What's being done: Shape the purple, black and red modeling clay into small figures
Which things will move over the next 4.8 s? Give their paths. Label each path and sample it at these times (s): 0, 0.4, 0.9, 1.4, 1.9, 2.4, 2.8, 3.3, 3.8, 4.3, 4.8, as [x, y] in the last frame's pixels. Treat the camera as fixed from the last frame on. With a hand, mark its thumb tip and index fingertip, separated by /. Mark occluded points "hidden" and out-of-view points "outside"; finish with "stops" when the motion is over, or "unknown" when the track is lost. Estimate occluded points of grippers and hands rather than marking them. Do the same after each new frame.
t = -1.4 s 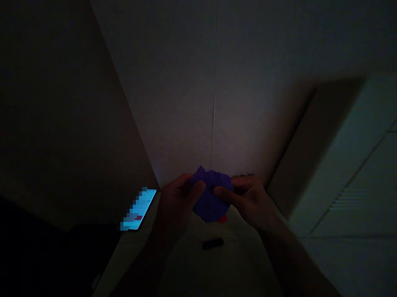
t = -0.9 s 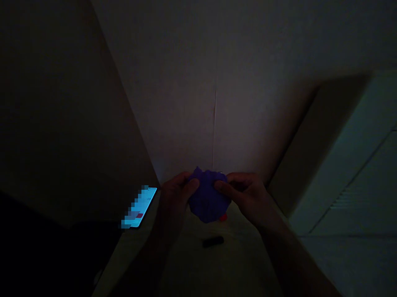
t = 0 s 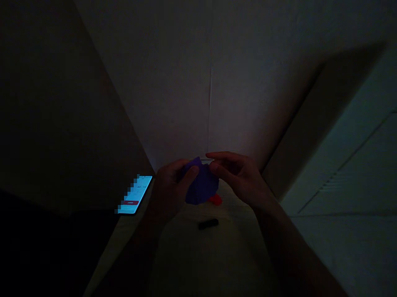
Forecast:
purple modeling clay: [202, 181] [201, 174] [201, 166] [194, 178] [172, 213] stops
red modeling clay: [215, 200] [215, 200] [215, 200] [215, 200] [210, 199] [215, 203] [204, 206] [206, 214] [206, 207] [206, 212] [206, 207]
left hand: [201, 166]/[199, 175] [202, 163]/[200, 165] [194, 159]/[187, 153] [176, 153]/[172, 149] [191, 160]/[190, 156] [214, 190]/[208, 186] [207, 202]/[205, 197] [208, 206]/[208, 198] [207, 206]/[208, 205] [206, 207]/[207, 208] [210, 210]/[206, 206]
right hand: [207, 167]/[203, 158] [203, 172]/[205, 169] [205, 168]/[208, 171] [197, 178]/[198, 180] [211, 200]/[210, 190] [209, 204]/[212, 197] [204, 210]/[207, 202] [210, 207]/[207, 212] [209, 211]/[209, 201] [212, 205]/[208, 208] [207, 214]/[208, 212]

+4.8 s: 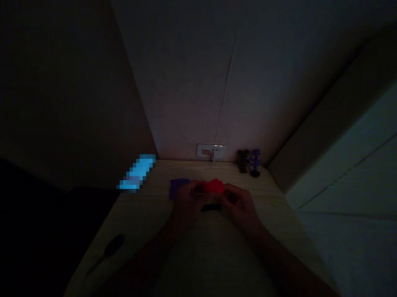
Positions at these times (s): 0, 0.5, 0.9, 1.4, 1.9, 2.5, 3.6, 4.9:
red modeling clay: [214, 186] [215, 192] [214, 188] [215, 191] [212, 192] [215, 195] [212, 193] [217, 197]
left hand: [215, 192]/[210, 189] [215, 193]/[215, 191] [213, 191]/[208, 187] [213, 189]/[214, 192] [214, 190]/[206, 178] [215, 193]/[211, 180] [212, 188]/[209, 187] [213, 194]/[213, 188]
right hand: [212, 196]/[213, 194] [219, 191]/[217, 200] [209, 199]/[211, 187] [219, 188]/[211, 185] [213, 198]/[214, 184] [221, 189]/[214, 187] [217, 193]/[217, 187] [213, 203]/[219, 184]

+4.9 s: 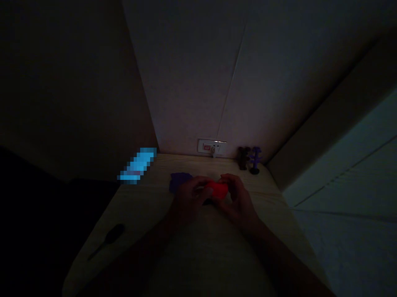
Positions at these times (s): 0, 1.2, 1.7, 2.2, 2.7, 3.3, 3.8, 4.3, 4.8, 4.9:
left hand: [213, 188]/[213, 182] [217, 193]/[215, 189] [216, 189]/[216, 192] [217, 189]/[213, 180] [213, 192]/[215, 186] [217, 193]/[217, 193] [213, 188]/[208, 183] [215, 189]/[215, 192] [211, 185]/[207, 182] [212, 187]/[208, 185]
right hand: [213, 197]/[219, 179] [210, 198]/[211, 186] [218, 188]/[216, 195] [220, 186]/[217, 184] [215, 195]/[215, 188] [219, 184]/[216, 188] [212, 193]/[216, 180] [215, 192]/[218, 180] [209, 195]/[212, 177] [209, 195]/[211, 178]

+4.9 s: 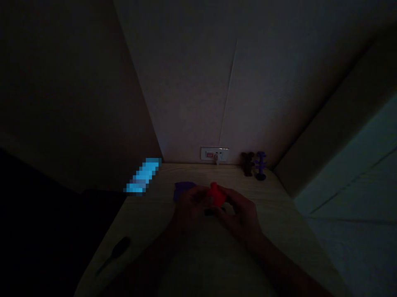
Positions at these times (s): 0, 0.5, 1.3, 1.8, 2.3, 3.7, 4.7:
left hand: [215, 197]/[211, 194] [217, 203]/[215, 185] [214, 197]/[214, 199] [217, 196]/[215, 194] [216, 201]/[221, 199] [211, 197]/[212, 191] [207, 192]/[206, 186]
right hand: [213, 206]/[214, 188] [217, 207]/[213, 197] [217, 203]/[213, 199] [221, 198]/[218, 194] [220, 204]/[220, 199] [225, 194]/[221, 196] [222, 196]/[223, 196]

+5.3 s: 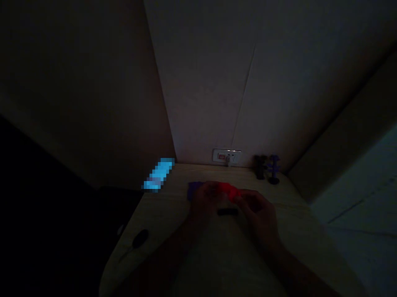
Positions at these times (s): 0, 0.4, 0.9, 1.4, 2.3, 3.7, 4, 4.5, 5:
red modeling clay: [229, 191] [225, 193] [227, 199] [230, 197] [230, 201] [229, 201] [229, 200] [231, 202] [229, 198]
left hand: [229, 194]/[222, 187] [231, 197]/[227, 193] [226, 200]/[229, 200] [234, 201]/[228, 191] [230, 197]/[232, 199] [230, 194]/[229, 199] [229, 193]/[227, 195] [233, 197]/[230, 200] [229, 200]/[228, 190]
right hand: [234, 196]/[237, 194] [230, 202]/[233, 196] [226, 205]/[234, 202] [237, 195]/[237, 196] [232, 198]/[230, 198] [234, 195]/[234, 195] [233, 196]/[233, 196] [230, 202]/[233, 202] [236, 192]/[235, 188]

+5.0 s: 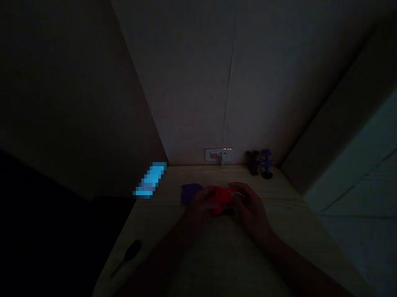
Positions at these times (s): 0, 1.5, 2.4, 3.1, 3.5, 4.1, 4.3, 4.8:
red modeling clay: [223, 198] [227, 204] [224, 204] [224, 205] [219, 205] [222, 205] stops
left hand: [222, 201]/[221, 190] [226, 214]/[226, 189] [222, 200]/[222, 204] [228, 207]/[229, 201] [220, 201]/[222, 200] [221, 195]/[220, 201] [227, 201]/[222, 199] [227, 203]/[224, 200]
right hand: [229, 192]/[228, 187] [225, 214]/[229, 215] [224, 209]/[225, 221] [224, 209]/[228, 218] [219, 211]/[225, 215] [224, 203]/[226, 212] [226, 198]/[228, 210] [229, 190]/[229, 212]

